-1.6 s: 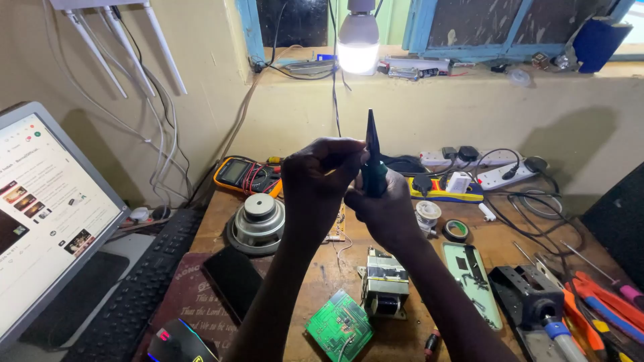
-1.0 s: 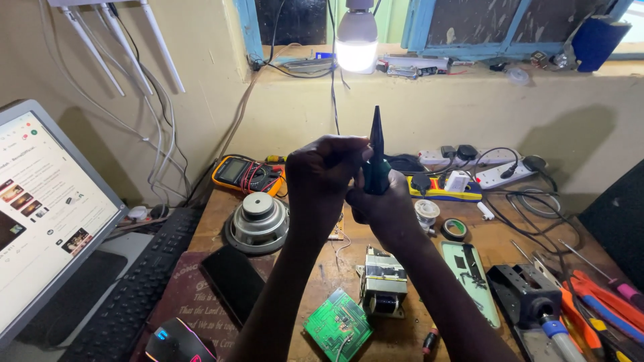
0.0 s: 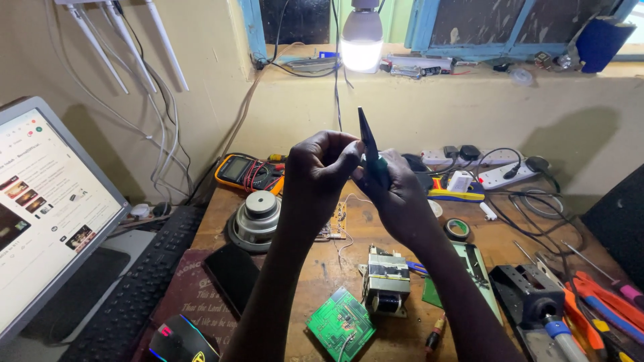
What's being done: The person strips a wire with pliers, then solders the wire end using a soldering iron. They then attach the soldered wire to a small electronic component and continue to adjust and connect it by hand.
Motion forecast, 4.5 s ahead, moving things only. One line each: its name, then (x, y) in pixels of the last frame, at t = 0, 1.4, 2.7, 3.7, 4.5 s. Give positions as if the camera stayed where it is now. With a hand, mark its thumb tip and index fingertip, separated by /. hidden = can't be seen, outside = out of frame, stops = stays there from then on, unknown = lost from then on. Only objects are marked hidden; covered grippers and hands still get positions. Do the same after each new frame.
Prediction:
green-handled needle-nose pliers: (372, 158) (379, 168) (378, 164) (375, 161) (394, 185)
left hand: (362, 144)/(365, 145) (367, 157)/(371, 157) (364, 150)/(368, 149) (359, 141)/(365, 142) (370, 151)/(375, 151)
right hand: (351, 172)/(362, 180) (363, 188)/(369, 188) (352, 194)/(362, 192) (360, 174)/(361, 190) (384, 202)/(386, 200)

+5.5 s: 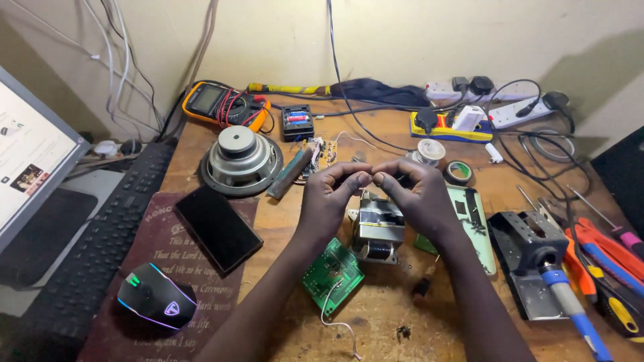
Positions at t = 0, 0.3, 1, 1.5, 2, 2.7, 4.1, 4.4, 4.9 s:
short thin wire: (371, 177) (372, 178) (374, 179) (374, 177) (374, 177) (374, 177) (377, 182) (377, 185) (395, 202)
left hand: (368, 172)/(372, 166) (365, 172)/(371, 169) (369, 174)/(374, 178) (367, 173)/(369, 171) (371, 176)/(371, 172) (370, 171)/(376, 178) (374, 181)/(373, 181) (373, 186)/(373, 186) (391, 201)/(398, 199)
right hand: (377, 175)/(373, 171) (380, 174)/(375, 174) (382, 171)/(374, 171) (379, 177)/(375, 173) (376, 176)/(379, 171) (381, 172)/(384, 170) (384, 178)/(381, 178) (377, 184)/(377, 185) (402, 203)/(397, 199)

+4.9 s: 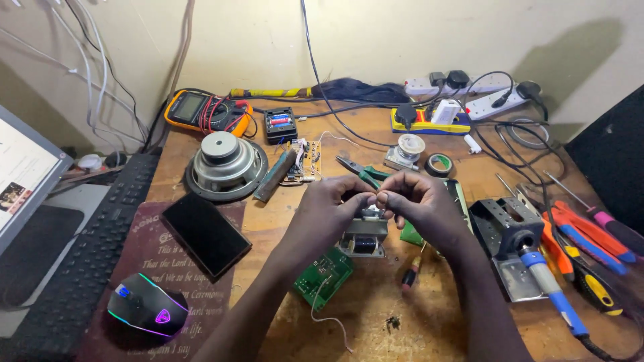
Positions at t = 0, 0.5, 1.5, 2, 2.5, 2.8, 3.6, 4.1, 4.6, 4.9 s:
short thin wire: (376, 196) hidden hidden hidden hidden hidden (373, 137) (407, 109) (420, 103) (419, 100)
bent piece of solder wire: hidden hidden (317, 190) (304, 194) hidden hidden (375, 109) (419, 61) (398, 33) (409, 25)
left hand: (371, 196)/(379, 194) (356, 165)/(361, 157) (301, 145)/(323, 131) (271, 142)/(290, 151) (275, 144)/(295, 153) (278, 145)/(299, 152) (371, 139)/(379, 135) (412, 113)/(421, 111) (412, 87)/(422, 81) (416, 93)/(426, 83)
right hand: (383, 197)/(379, 193) (386, 180)/(382, 185) (398, 165)/(395, 165) (308, 184)/(319, 186) (307, 192)/(317, 177) (303, 190)/(316, 173) (374, 131)/(367, 129) (414, 103)/(408, 102) (427, 125)/(427, 118) (418, 111)/(416, 120)

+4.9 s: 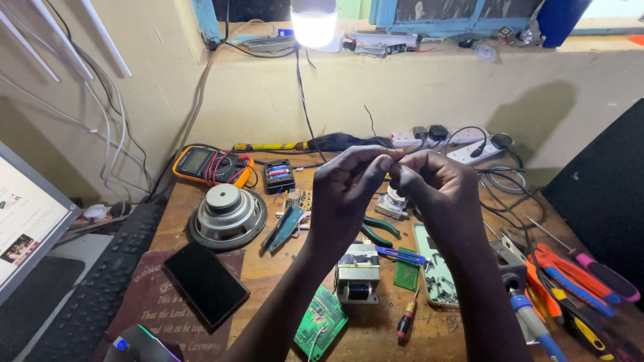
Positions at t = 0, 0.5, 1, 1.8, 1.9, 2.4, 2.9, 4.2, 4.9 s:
short thin wire: (393, 163) (376, 160) (383, 164) (371, 164) (371, 163) (383, 167) (420, 190) (415, 187) (422, 190)
bent piece of solder wire: (371, 124) hidden hidden (331, 124) (327, 123) (348, 128) (411, 160) (399, 156) (413, 161)
left hand: (390, 159)/(397, 151) (369, 165)/(372, 152) (380, 162)/(380, 168) (363, 151)/(362, 158) (356, 151)/(356, 156) (365, 156)/(363, 156) (413, 181)/(402, 185) (405, 174)/(404, 180) (414, 178)/(412, 184)
right hand: (394, 171)/(394, 178) (392, 163)/(393, 164) (399, 140)/(395, 136) (415, 146)/(414, 148) (421, 154)/(421, 156) (430, 309)/(432, 316) (446, 211)/(435, 210) (436, 234)/(435, 250) (484, 322)/(486, 344)

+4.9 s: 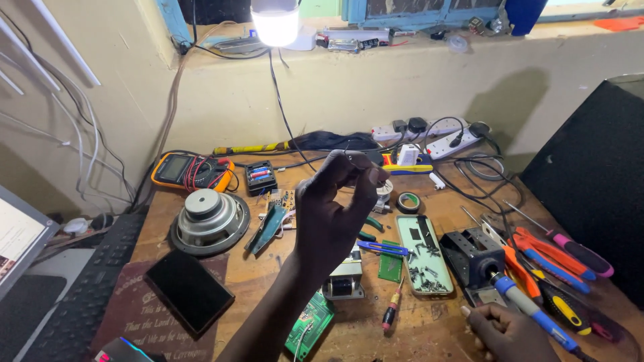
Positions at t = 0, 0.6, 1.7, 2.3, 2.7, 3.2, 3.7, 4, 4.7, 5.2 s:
short thin wire: (383, 183) (381, 183) (404, 200) (397, 198) (396, 200) (400, 199) (396, 198) (392, 198) stops
bent piece of solder wire: (348, 156) (347, 158) (378, 174) (365, 169) (361, 170) (368, 174) (367, 172) (363, 170) stops
blue and grey soldering iron: (517, 297) (521, 287) (578, 312) (643, 279) hidden hidden hidden hidden hidden hidden
left hand: (375, 172)/(373, 178) (372, 172)/(369, 178) (398, 191)/(396, 198) (390, 184)/(390, 190) (386, 185)/(390, 190) (392, 186)/(393, 192) (389, 184)/(391, 192) (382, 183)/(384, 188) stops
right hand: (464, 308)/(467, 329) (520, 285)/(520, 277) (573, 302)/(564, 317) outside/(593, 280) outside/(591, 251) (636, 247)/(579, 246) (634, 239)/(576, 239) (608, 220)/(570, 227) (598, 209)/(558, 218) (599, 205)/(559, 217)

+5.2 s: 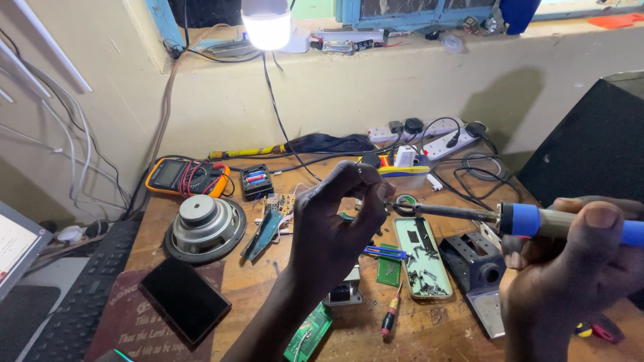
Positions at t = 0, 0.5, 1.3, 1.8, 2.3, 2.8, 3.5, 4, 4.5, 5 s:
bent piece of solder wire: (361, 174) (361, 174) (365, 175) (368, 176) (372, 177) (367, 175) (369, 179) stops

